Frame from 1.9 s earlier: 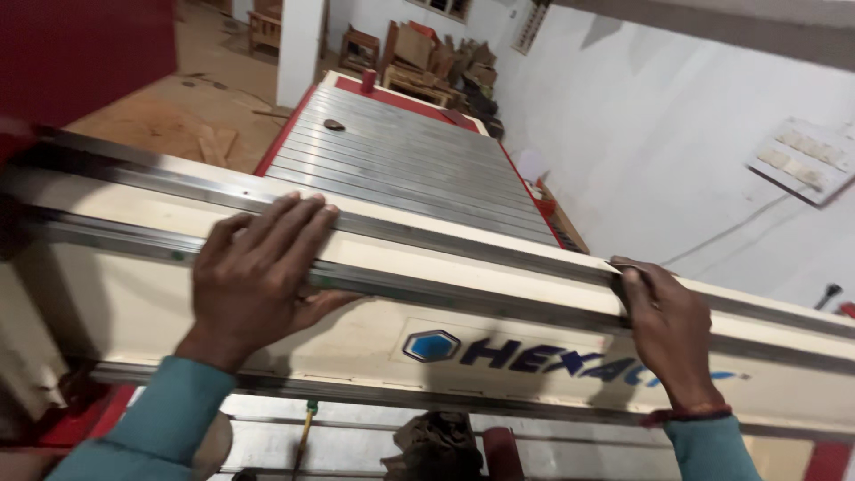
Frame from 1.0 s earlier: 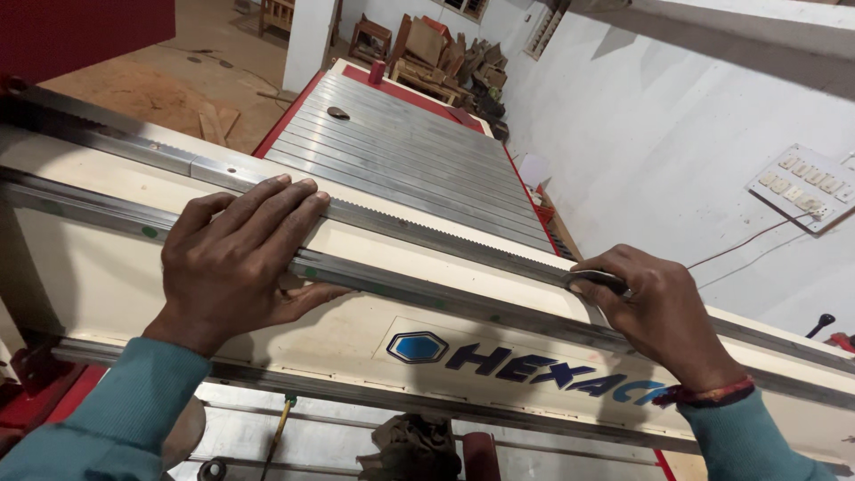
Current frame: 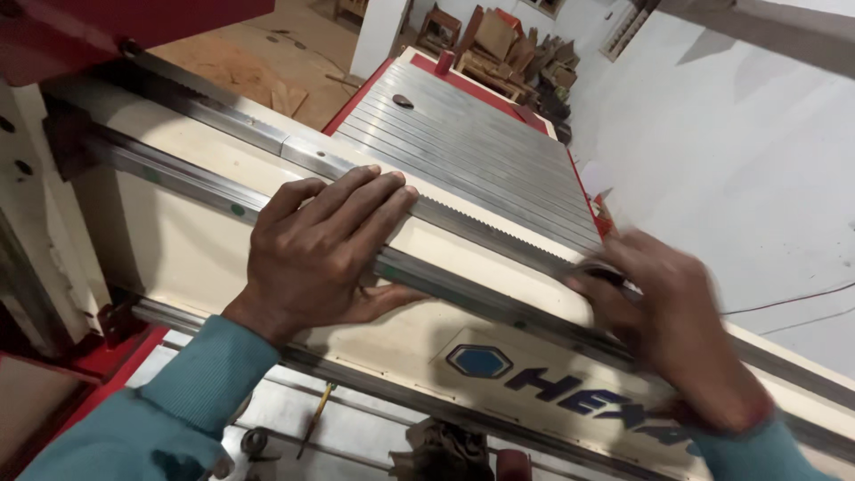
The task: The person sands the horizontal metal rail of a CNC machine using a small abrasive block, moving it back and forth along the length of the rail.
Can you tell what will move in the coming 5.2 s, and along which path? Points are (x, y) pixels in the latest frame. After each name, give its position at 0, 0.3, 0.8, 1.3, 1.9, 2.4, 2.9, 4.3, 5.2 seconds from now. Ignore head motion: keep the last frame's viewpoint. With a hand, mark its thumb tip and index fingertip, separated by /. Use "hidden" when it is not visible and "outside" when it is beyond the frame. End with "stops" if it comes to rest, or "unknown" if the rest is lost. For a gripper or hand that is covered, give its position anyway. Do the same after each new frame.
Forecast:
dark folded sandpaper piece: (598, 274) (546, 254) (439, 219) (611, 287) (660, 324) (476, 238) (607, 293) (544, 277) (484, 245)
left hand: (432, 292)/(403, 197) (429, 294)/(406, 197) (425, 293)/(399, 196) (417, 287)/(394, 199) (405, 290)/(392, 204) (403, 285)/(389, 201) (402, 289)/(390, 204) (392, 290)/(377, 201) (396, 284)/(380, 195)
right hand: (574, 282)/(586, 269) (531, 266)/(543, 262) (436, 227)/(447, 212) (596, 289)/(600, 273) (630, 322)/(642, 310) (472, 243)/(490, 242) (590, 293)/(601, 287) (540, 282)/(550, 277) (484, 250)/(491, 242)

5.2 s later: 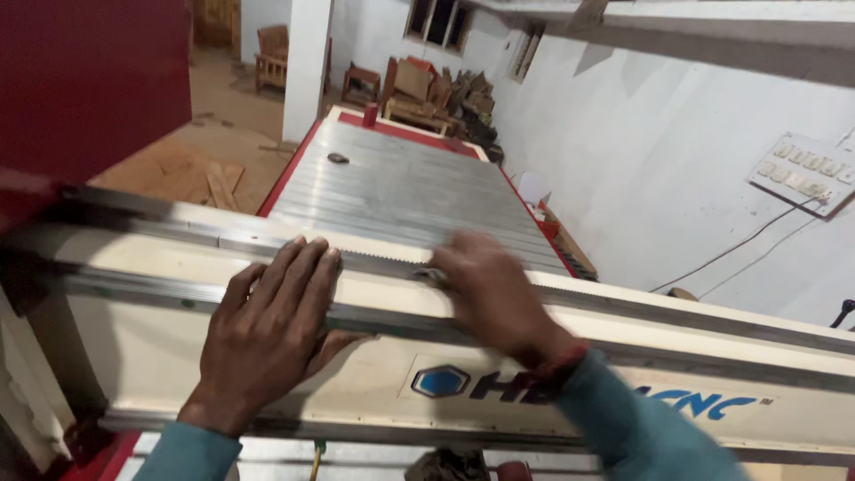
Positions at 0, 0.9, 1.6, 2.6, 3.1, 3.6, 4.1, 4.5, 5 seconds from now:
dark folded sandpaper piece: (434, 275) (568, 290) (335, 267) (573, 305) (510, 291) hidden hidden hidden hidden
left hand: (363, 333)/(328, 255) (364, 325)/(329, 252) (307, 334)/(275, 237) (310, 332)/(271, 244) (311, 328)/(278, 243) (309, 332)/(277, 243) (315, 332)/(274, 240) (294, 326)/(258, 240) (315, 328)/(277, 236)
right hand: (436, 279)/(439, 271) (571, 309)/(564, 273) (352, 296)/(343, 261) (554, 301)/(556, 287) (511, 307)/(511, 285) (326, 292)/(336, 253) (480, 304)/(484, 283) (410, 316)/(406, 292) (325, 294)/(325, 263)

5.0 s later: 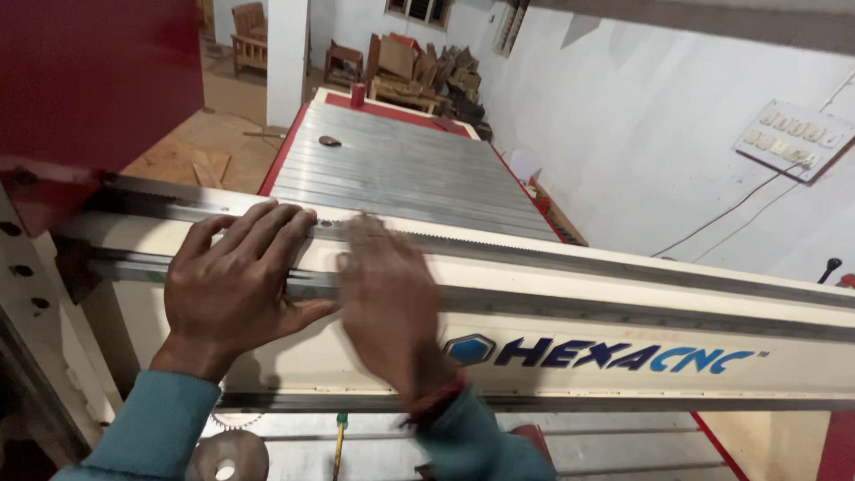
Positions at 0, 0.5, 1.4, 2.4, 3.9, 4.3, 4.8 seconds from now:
dark folded sandpaper piece: hidden (584, 270) hidden (609, 274) (416, 250) (666, 256) (640, 247)
left hand: (344, 305)/(303, 217) (344, 305)/(298, 224) (338, 304)/(300, 225) (339, 306)/(299, 232) (353, 305)/(309, 229) (405, 344)/(345, 248) (509, 324)/(466, 249)
right hand: (351, 272)/(349, 243) (584, 281)/(588, 258) (354, 269)/(362, 241) (612, 284)/(608, 272) (422, 283)/(410, 262) (694, 246)/(663, 258) (664, 233)/(652, 242)

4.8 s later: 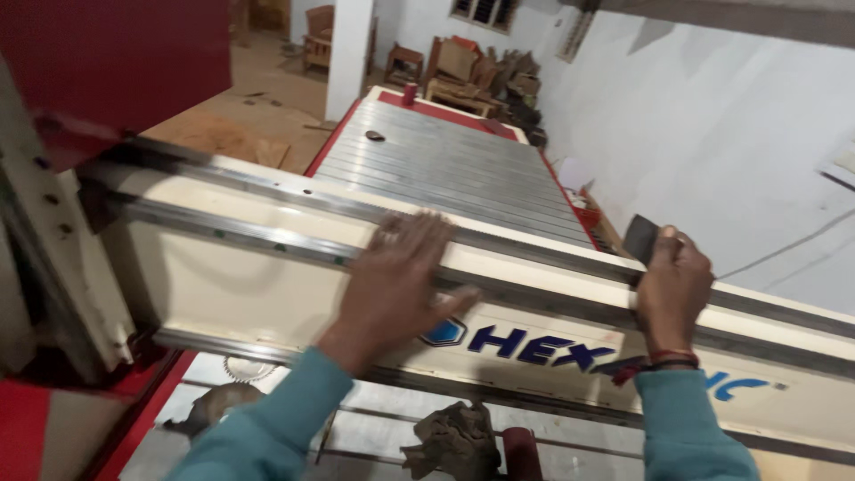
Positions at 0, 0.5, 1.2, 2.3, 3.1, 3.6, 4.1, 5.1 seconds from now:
dark folded sandpaper piece: (643, 239) (640, 243) (647, 241) (645, 239) (641, 236) (640, 242) (645, 234) (662, 237)
left hand: (476, 296)/(445, 222) (418, 253)/(347, 194) (375, 225)/(298, 178) (498, 294)/(433, 228) (448, 263)/(384, 207) (352, 235)/(288, 196) (513, 304)/(465, 232) (434, 234)/(415, 207)
right hand: (667, 225)/(658, 236) (667, 228)/(662, 244) (678, 230)/(658, 256) (675, 223)/(664, 242) (671, 220)/(658, 239) (670, 225)/(660, 242) (679, 217)/(665, 239) (702, 224)/(669, 243)

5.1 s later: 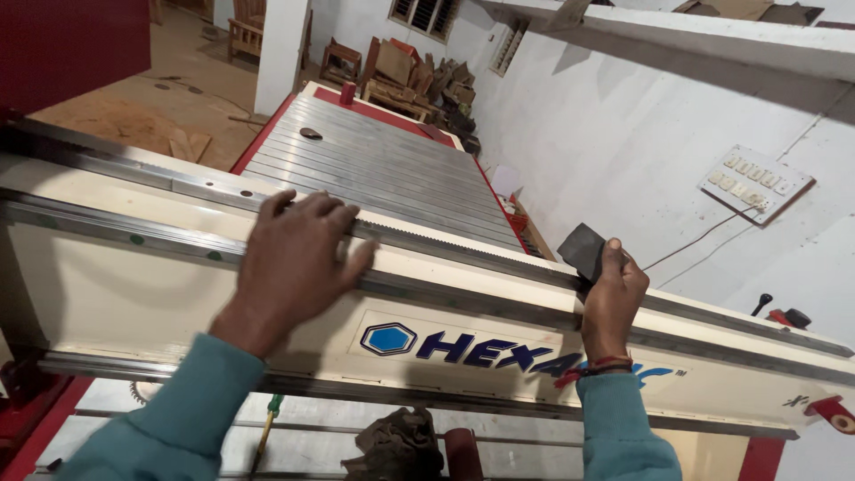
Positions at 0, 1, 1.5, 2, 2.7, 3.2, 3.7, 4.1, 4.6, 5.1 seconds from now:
dark folded sandpaper piece: (584, 251) (561, 270) (550, 281) (449, 259) (521, 283) (437, 247) (502, 272) (554, 293) (530, 281) (505, 269)
left hand: (374, 245)/(354, 216) (345, 234)/(336, 227) (335, 232)/(297, 224) (331, 231)/(303, 227) (327, 229)/(296, 224) (301, 220)/(301, 204) (282, 203)/(293, 194) (277, 205)/(276, 203) (261, 168)/(273, 181) (285, 176)/(289, 200)
right hand: (616, 241)/(589, 257) (547, 270)/(549, 262) (546, 282)/(541, 265) (460, 277)/(442, 243) (516, 279)/(512, 267) (444, 281)/(436, 231) (323, 253)/(313, 215) (544, 288)/(547, 273) (339, 258)/(333, 220) (503, 268)/(506, 253)

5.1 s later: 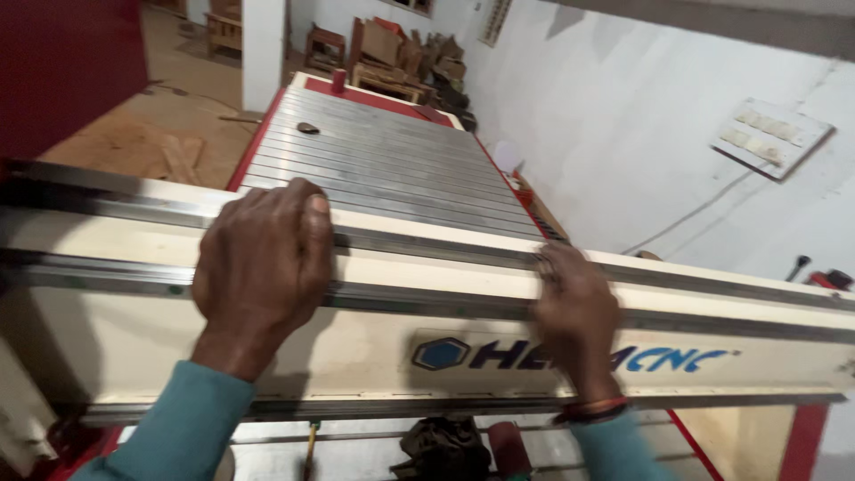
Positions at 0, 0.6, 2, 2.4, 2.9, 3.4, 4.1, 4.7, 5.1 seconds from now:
dark folded sandpaper piece: (545, 265) hidden hidden hidden (721, 122) (552, 234) (567, 229) stops
left hand: (315, 200)/(318, 222) (280, 202)/(290, 220) (283, 195)/(302, 218) (301, 204)/(305, 222) (303, 199)/(298, 219) (447, 388)/(458, 362) (531, 407)/(537, 392) (524, 369)/(539, 368) (511, 347)/(530, 361)
right hand: (543, 263)/(543, 247) (567, 265)/(561, 249) (450, 274)/(450, 247) (408, 280)/(406, 256) (754, 115)/(727, 120) (561, 224)/(559, 215) (575, 223)/(563, 230) (576, 221)/(562, 232) (578, 221)/(566, 237)

